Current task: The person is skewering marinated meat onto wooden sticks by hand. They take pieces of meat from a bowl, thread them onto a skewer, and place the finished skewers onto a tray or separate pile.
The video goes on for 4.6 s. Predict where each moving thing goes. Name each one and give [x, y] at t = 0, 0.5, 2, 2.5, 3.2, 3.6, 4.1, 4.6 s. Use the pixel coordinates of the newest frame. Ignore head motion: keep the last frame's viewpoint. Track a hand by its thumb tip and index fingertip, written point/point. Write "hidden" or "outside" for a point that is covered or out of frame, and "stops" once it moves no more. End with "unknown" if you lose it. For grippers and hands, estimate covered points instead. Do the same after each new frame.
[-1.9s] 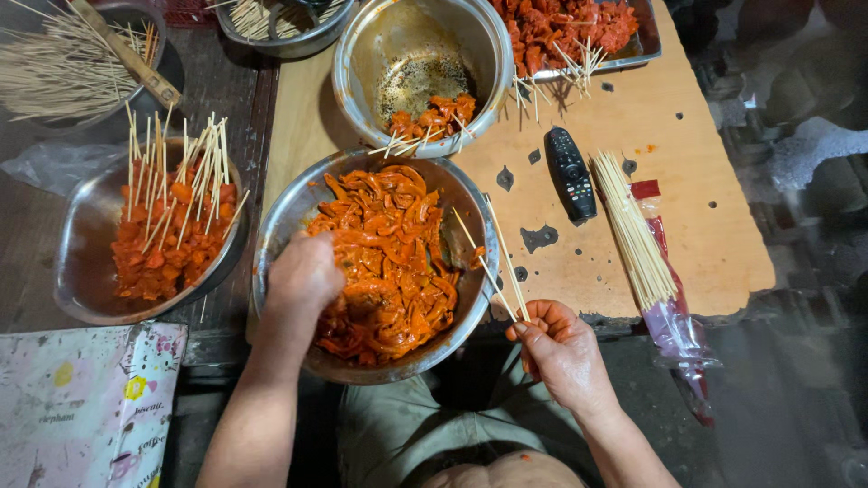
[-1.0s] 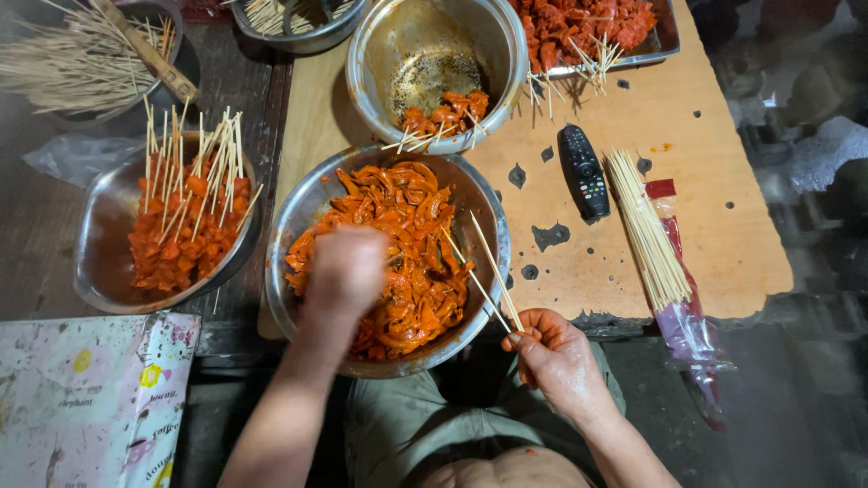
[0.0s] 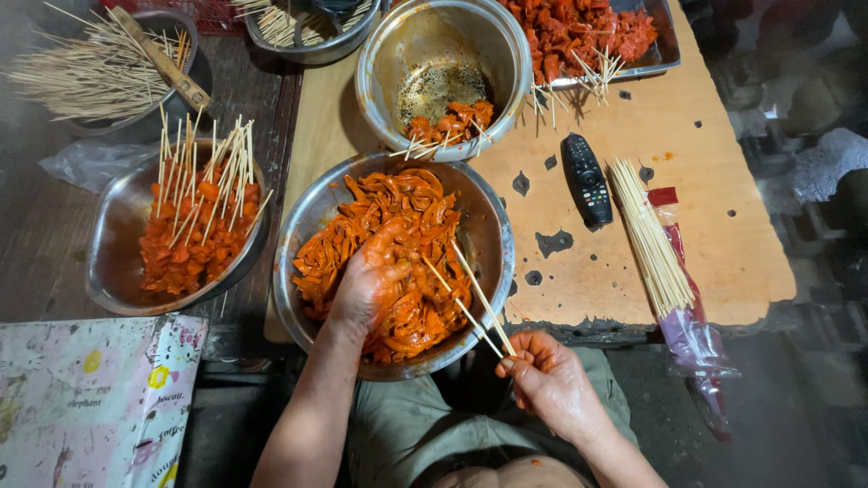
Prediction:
small bunch of wooden skewers: [476, 306] [473, 313] [464, 321] [465, 327] [449, 318] [454, 310] [453, 319] [445, 321]
left hand: [400, 265]/[402, 228] [402, 261]/[406, 239] [391, 285]/[406, 266] [387, 293]/[400, 267] [383, 298]/[398, 268] [390, 293]/[404, 284] [373, 264]/[383, 250] [366, 262]/[374, 249]
right hand: [509, 364]/[505, 355] [515, 371]/[506, 359] [494, 371]/[488, 364] [504, 378]/[497, 373] [476, 372]/[470, 367] [485, 362]/[478, 354] [482, 372]/[478, 366] [476, 379]/[468, 365]

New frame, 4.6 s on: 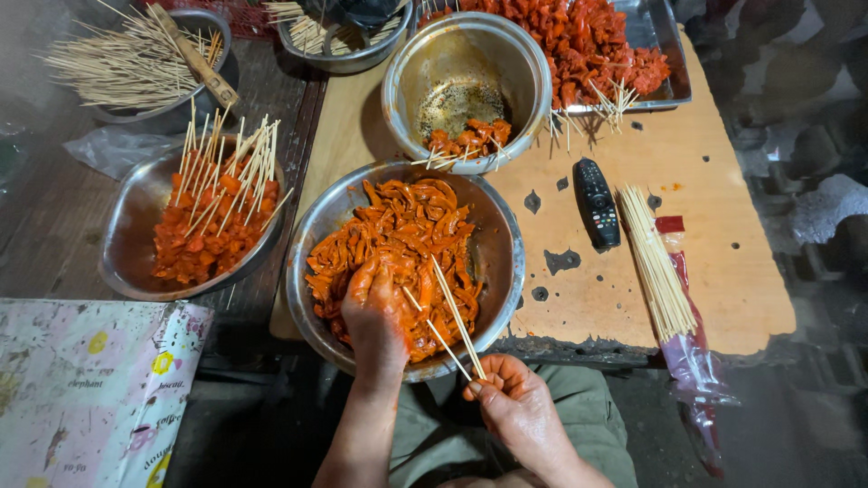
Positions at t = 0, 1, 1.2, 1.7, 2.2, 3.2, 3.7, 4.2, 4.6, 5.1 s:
small bunch of wooden skewers: [453, 329] [461, 307] [466, 312] [471, 319] [461, 325] [533, 286] [504, 300] [493, 310] [528, 300] [522, 299]
curled piece of marinated meat: hidden hidden hidden hidden [402, 267] [518, 300] [493, 317] [482, 327] [516, 312] [511, 313]
thin strip of marinated meat: hidden hidden hidden hidden hidden hidden [442, 244] [462, 313] [496, 293] [491, 293]
left hand: [383, 264]/[390, 252] [403, 310]/[419, 321] [413, 285]/[437, 282] [396, 261]/[401, 255] [396, 277]/[406, 257] [446, 236]/[444, 231] [447, 255]/[453, 238] [445, 315]/[460, 298] [415, 249]/[419, 246] [403, 259]/[410, 256]
right hand: [480, 389]/[473, 375] [479, 362]/[472, 355] [486, 367]/[479, 359] [494, 374]/[484, 364] [490, 386]/[480, 374] [545, 346]/[535, 338] [523, 365]/[511, 353] [513, 372]/[505, 372] [544, 360]/[534, 346] [543, 361]/[531, 350]

